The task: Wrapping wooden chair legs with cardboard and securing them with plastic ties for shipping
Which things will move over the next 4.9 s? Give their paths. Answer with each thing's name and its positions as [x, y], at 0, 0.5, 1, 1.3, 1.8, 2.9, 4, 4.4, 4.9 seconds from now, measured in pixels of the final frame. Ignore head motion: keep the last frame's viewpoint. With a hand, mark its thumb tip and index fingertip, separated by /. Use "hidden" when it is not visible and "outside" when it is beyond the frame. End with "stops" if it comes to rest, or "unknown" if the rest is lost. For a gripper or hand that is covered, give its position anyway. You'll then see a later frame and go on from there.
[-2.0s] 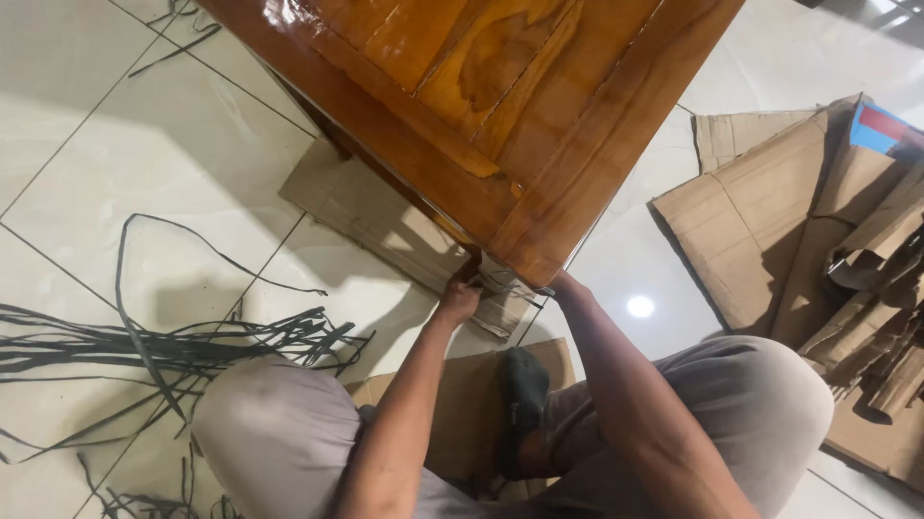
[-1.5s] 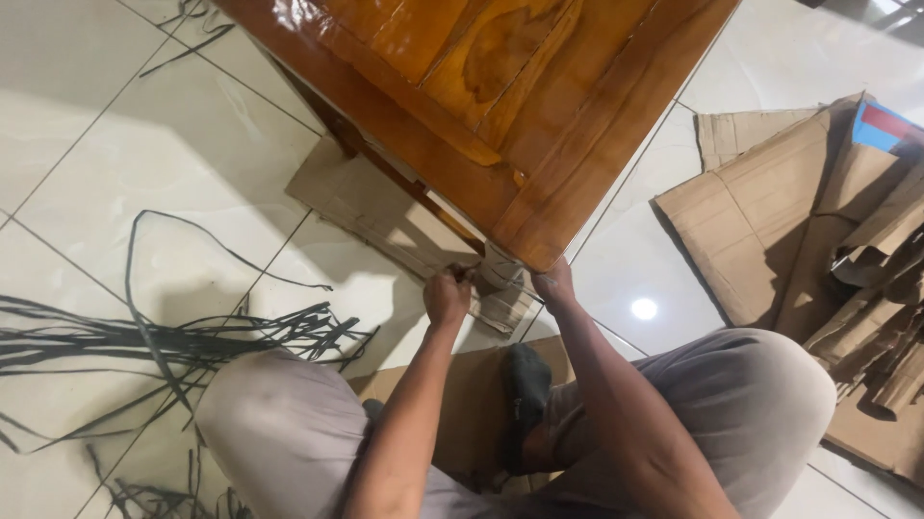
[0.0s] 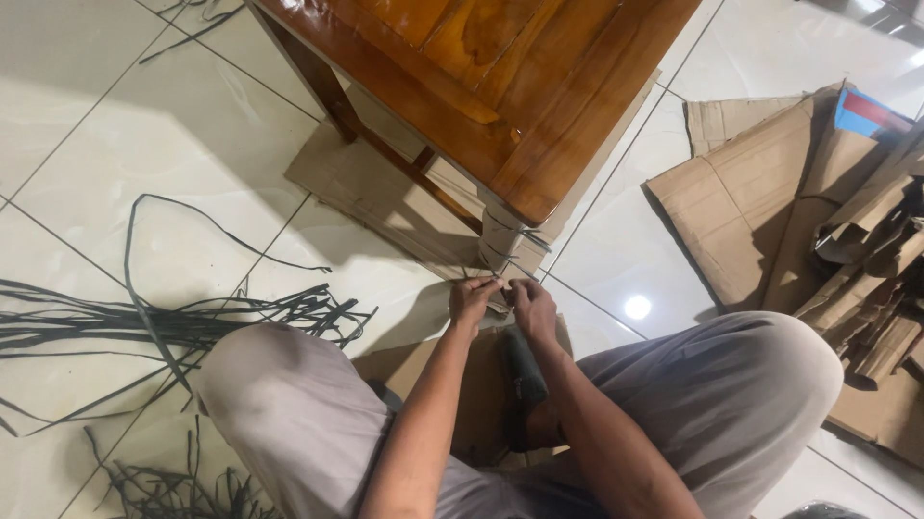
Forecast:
right hand: [514, 284]/[510, 285] [505, 294]/[502, 288] [501, 306]/[497, 299] [522, 282]/[519, 278] [499, 308]/[499, 296] [500, 303]/[501, 289] [500, 284]/[498, 283] stops

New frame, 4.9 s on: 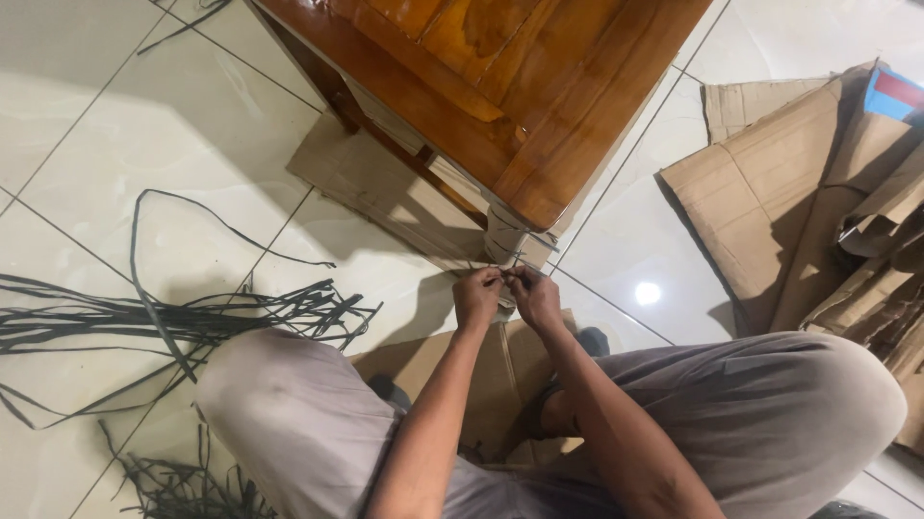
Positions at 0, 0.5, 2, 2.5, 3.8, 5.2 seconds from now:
right hand: [510, 283]/[506, 276] [514, 280]/[514, 275] [526, 277]/[532, 286] [534, 274]/[543, 277] [513, 275]/[515, 273] [513, 272]/[511, 267]

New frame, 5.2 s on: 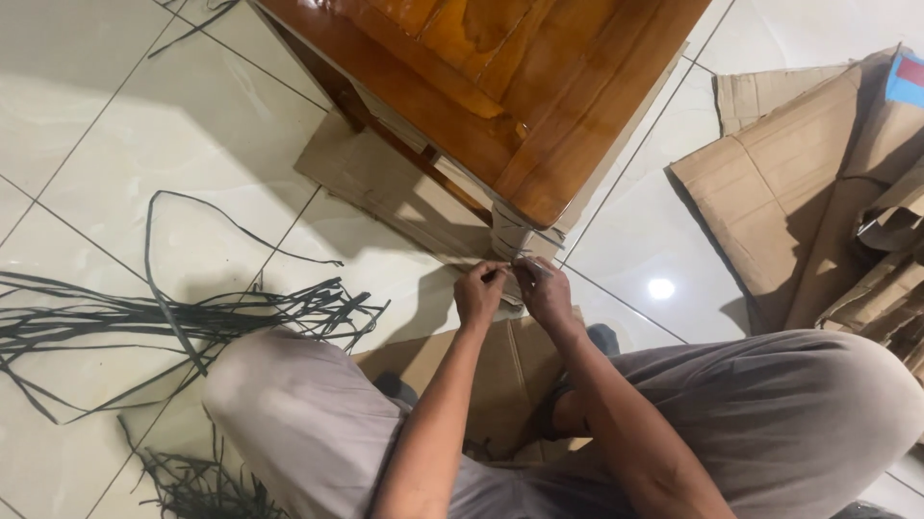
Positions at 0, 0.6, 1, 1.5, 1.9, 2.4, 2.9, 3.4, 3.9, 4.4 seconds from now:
left hand: [501, 272]/[505, 268] [509, 262]/[509, 266] [511, 264]/[508, 270] [508, 263]/[505, 268] [506, 261]/[503, 265] [509, 264]/[505, 270] [509, 265]/[508, 261] [502, 263]/[504, 265] [492, 257]/[493, 261] [491, 253]/[487, 253]

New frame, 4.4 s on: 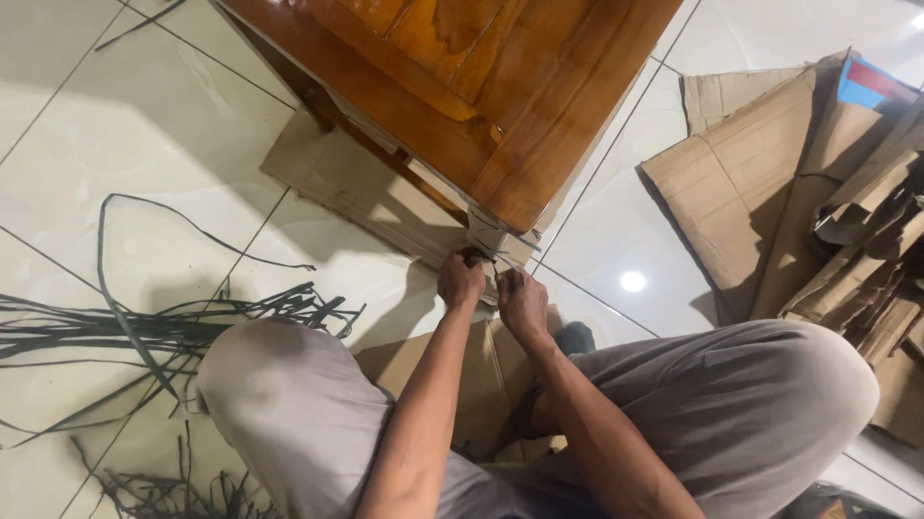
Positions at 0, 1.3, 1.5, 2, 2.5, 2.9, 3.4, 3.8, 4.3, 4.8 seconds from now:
varnished wooden chair: [459, 75] [472, 30] [460, 26] outside outside outside [379, 34] [381, 23] [324, 50] [324, 50]
black plastic tie: [491, 259] [549, 246] stops
left hand: [475, 257]/[471, 256] [250, 61]/[256, 60] [246, 37]/[282, 36] [258, 3]/[285, 9] [294, 15]/[307, 37] [318, 98]/[345, 123] [347, 177]/[391, 211] [500, 244]/[501, 254] [616, 312]/[616, 307] [661, 341]/[652, 339]
right hand: [502, 275]/[499, 283] [529, 177]/[571, 127] [524, 194]/[560, 134] [565, 132]/[581, 68] [577, 88]/[598, 35] [638, 102]/[635, 43] [674, 112]/[653, 71] [674, 86]/[658, 76] [676, 159]/[644, 165] [733, 307]/[743, 302]

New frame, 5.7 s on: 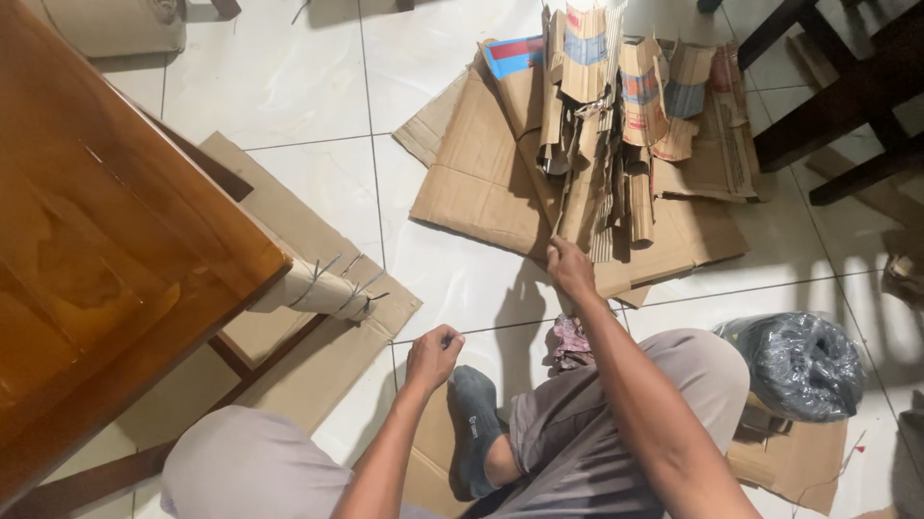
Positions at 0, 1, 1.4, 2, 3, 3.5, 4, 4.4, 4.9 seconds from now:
folded cardboard strip: [592, 151] [596, 131] [571, 152] [450, 268] [399, 291] [388, 315] [364, 352] [351, 371] [341, 390]
torn cardboard scrap: hidden hidden hidden [474, 277] [415, 317] hidden hidden hidden hidden
left hand: [460, 340]/[460, 342] [456, 341]/[456, 342] [456, 339]/[457, 339] [434, 309]/[436, 305] [409, 344]/[391, 325] [391, 375]/[381, 353] [360, 382]/[361, 352] [348, 391]/[351, 362] [337, 388]/[349, 380]
right hand: [551, 251]/[550, 241] [580, 179]/[585, 150] [544, 205]/[561, 182] [448, 353]/[446, 337] [429, 317]/[433, 323] [390, 328]/[393, 327] [373, 364]/[378, 367] [361, 365]/[364, 363] [351, 406]/[355, 404]

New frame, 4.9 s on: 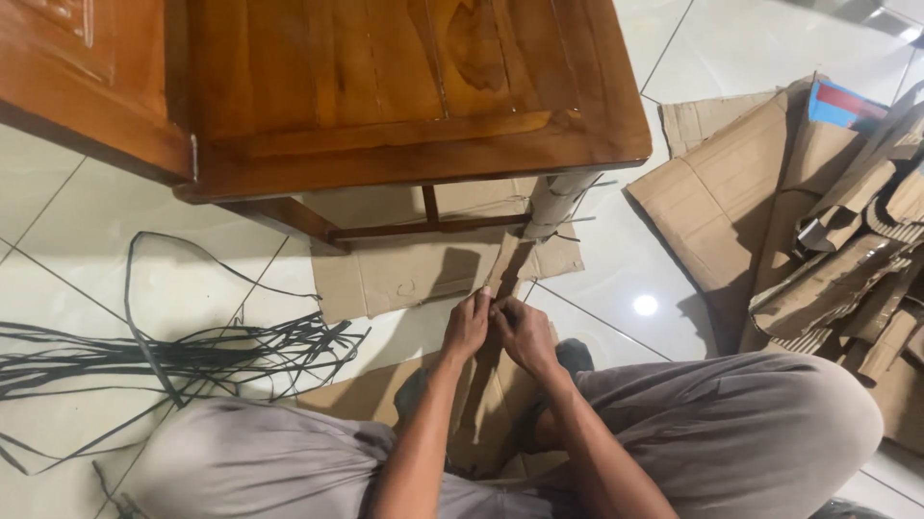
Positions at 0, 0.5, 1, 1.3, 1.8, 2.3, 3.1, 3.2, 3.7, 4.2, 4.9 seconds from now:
folded cardboard strip: [498, 300] [501, 308] [472, 312] [441, 294] [464, 305] [446, 333] [438, 246] [438, 243] [434, 226] [443, 235] [444, 237]
torn cardboard scrap: hidden hidden [568, 285] [687, 270] [635, 314] stops
left hand: [487, 295]/[492, 296] [498, 291]/[504, 303] [476, 307]/[489, 285] [440, 290]/[447, 266] [450, 283]/[456, 269] [467, 303]/[469, 289] [413, 256]/[408, 236] [411, 254]/[405, 234] [406, 236]/[405, 221] [413, 253]/[409, 239] [404, 245]/[411, 230]
right hand: [495, 317]/[496, 318] [512, 296]/[510, 303] [597, 280]/[608, 286] [696, 275]/[691, 277] [516, 288]/[514, 272] [479, 321]/[477, 302] [462, 254]/[467, 230] [467, 249]/[473, 223] [467, 237]/[468, 216] [475, 250]/[475, 230] [485, 250]/[474, 214]

